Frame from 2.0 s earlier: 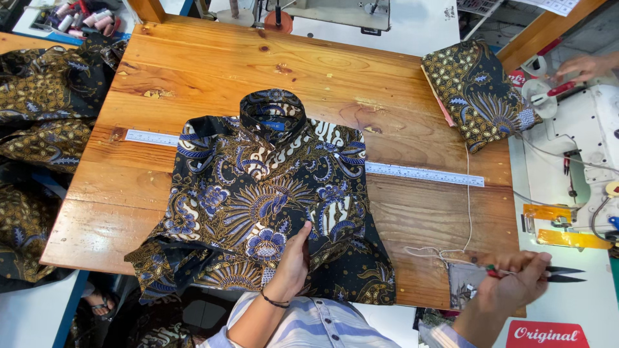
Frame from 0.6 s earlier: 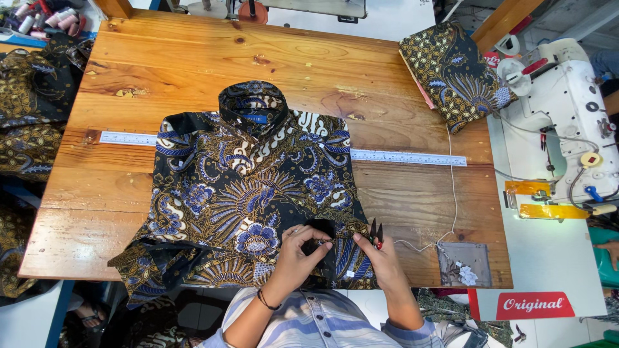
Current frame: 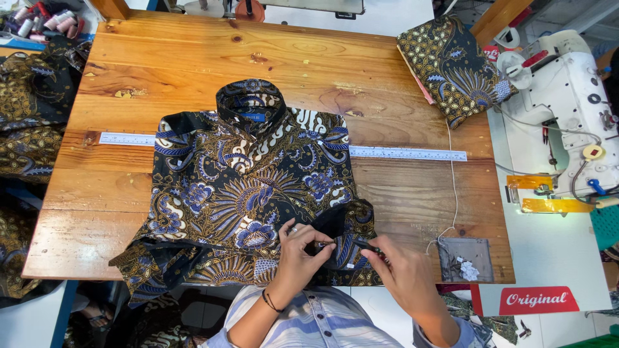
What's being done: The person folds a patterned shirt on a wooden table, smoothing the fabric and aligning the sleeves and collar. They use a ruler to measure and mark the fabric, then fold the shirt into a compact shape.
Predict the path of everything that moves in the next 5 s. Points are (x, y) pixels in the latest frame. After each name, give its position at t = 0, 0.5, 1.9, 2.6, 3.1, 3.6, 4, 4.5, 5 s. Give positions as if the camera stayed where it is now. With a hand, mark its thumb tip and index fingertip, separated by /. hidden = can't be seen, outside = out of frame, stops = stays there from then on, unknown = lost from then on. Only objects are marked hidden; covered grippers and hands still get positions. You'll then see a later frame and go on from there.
black, gold and blue batik shirt: (251, 201) (252, 200) (264, 203) (266, 201) (270, 206) (258, 208) (275, 204) (271, 200) (269, 198)
red-handled thread snips: (370, 248) (352, 247) (433, 237) stops
left hand: (332, 246)/(327, 245) (334, 249)/(329, 247) (228, 192)/(207, 172) (239, 243)/(240, 231) (303, 251)/(299, 232) (328, 258)/(356, 252) (239, 229)/(235, 200) (159, 267)/(157, 264) (168, 272)/(135, 249)
right hand: (365, 253)/(375, 244) (348, 252)/(363, 251) (376, 229)/(378, 236) (383, 277)/(379, 256) (366, 291)/(369, 281) (364, 271)/(380, 248) (372, 271)/(373, 260) (376, 255)/(373, 249) (378, 256)/(371, 249)

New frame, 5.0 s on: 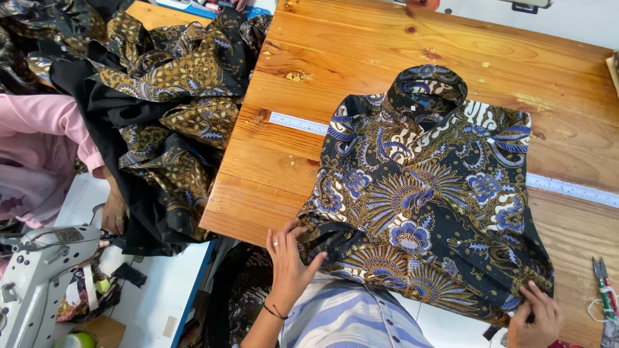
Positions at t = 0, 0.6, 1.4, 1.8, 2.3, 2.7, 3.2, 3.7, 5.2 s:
black, gold and blue batik shirt: (421, 208) (414, 209) (398, 152) (395, 159) (389, 165) (393, 156) (378, 155) (388, 152) (401, 153)
red-handled thread snips: (605, 288) (605, 288) (605, 288) (605, 288) (605, 288) (605, 288) (605, 288) (605, 288) (606, 301)
left hand: (324, 256)/(302, 227) (333, 188)/(347, 180) (281, 240)/(278, 230) (317, 229)/(282, 198) (297, 214)/(269, 188) (342, 236)/(334, 202) (405, 283)/(413, 245) (401, 278)/(407, 244) (520, 267)/(518, 261)
right hand: (529, 301)/(521, 291) (510, 290)/(534, 295) (435, 146)/(445, 125) (267, 179)/(256, 168) (435, 186)/(440, 162) (501, 249)/(501, 228) (510, 247)/(510, 239) (542, 267)/(544, 265) outside

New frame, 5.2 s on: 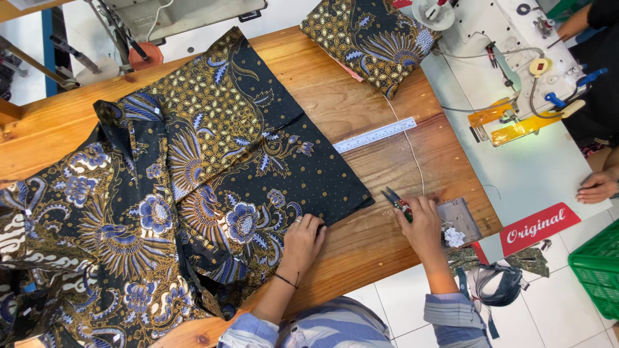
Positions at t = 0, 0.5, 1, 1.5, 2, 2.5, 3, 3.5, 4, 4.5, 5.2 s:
black, gold and blue batik shirt: (169, 208) (168, 210) (164, 215) stops
red-handled thread snips: (399, 204) (377, 206) (324, 222) (318, 231) (308, 229) (318, 241) (313, 231) (317, 233) (320, 237) (316, 236) (314, 237)
left hand: (323, 227)/(320, 224) (301, 241)/(298, 239) (298, 246)/(296, 245) (298, 251)/(295, 249) (295, 258)/(294, 252) (289, 255)/(286, 251) (290, 252)/(285, 249) (293, 255)/(288, 249) (294, 254)/(289, 249) (294, 251)/(291, 251) (295, 249)/(292, 251)
right hand: (399, 210)/(407, 200) (362, 207)/(363, 196) (323, 233)/(313, 221) (310, 250)/(312, 246) (307, 235)/(314, 223) (308, 256)/(310, 248) (299, 244)/(300, 241) (315, 241)/(321, 229) stops

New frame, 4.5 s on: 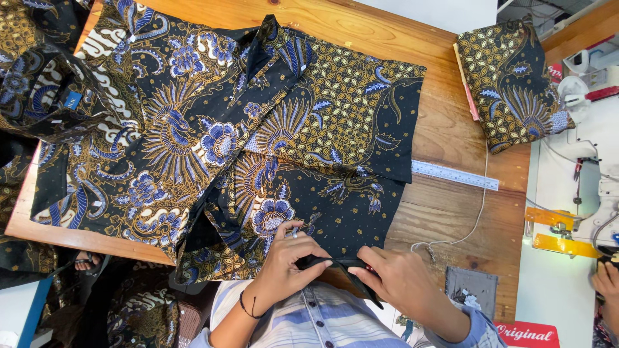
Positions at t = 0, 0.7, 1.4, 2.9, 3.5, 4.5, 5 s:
black, gold and blue batik shirt: (231, 150) (232, 149) (232, 149) (233, 157) (225, 161) (290, 154) (296, 146)
red-handled thread snips: (353, 262) (351, 262) (349, 260) (327, 275) (329, 257) (329, 263) hidden
left hand: (328, 265)/(325, 262) (330, 264)/(326, 263) (330, 264)/(328, 262) (289, 273)/(289, 258) (293, 270)/(293, 265) unknown
right hand: (352, 272)/(369, 264) (350, 272)/(364, 262) (350, 269)/(365, 266) (306, 290)/(320, 279) (310, 268)/(313, 257) (322, 268)/(323, 259) unknown

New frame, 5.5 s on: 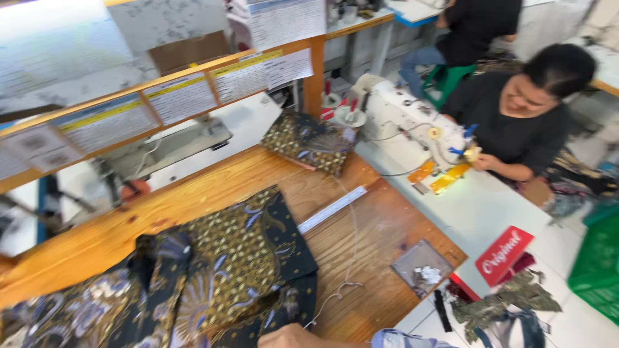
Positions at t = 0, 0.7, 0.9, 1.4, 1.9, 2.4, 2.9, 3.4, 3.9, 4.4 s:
black, gold and blue batik shirt: (179, 280) outside (141, 345) (143, 339) (142, 342) stops
red-handled thread snips: hidden (267, 336) (263, 324) (271, 347) outside stops
left hand: (249, 329)/(246, 330) outside outside outside outside outside stops
right hand: outside outside (256, 345)/(256, 327) outside/(277, 346) outside/(276, 347) outside/(275, 346) stops

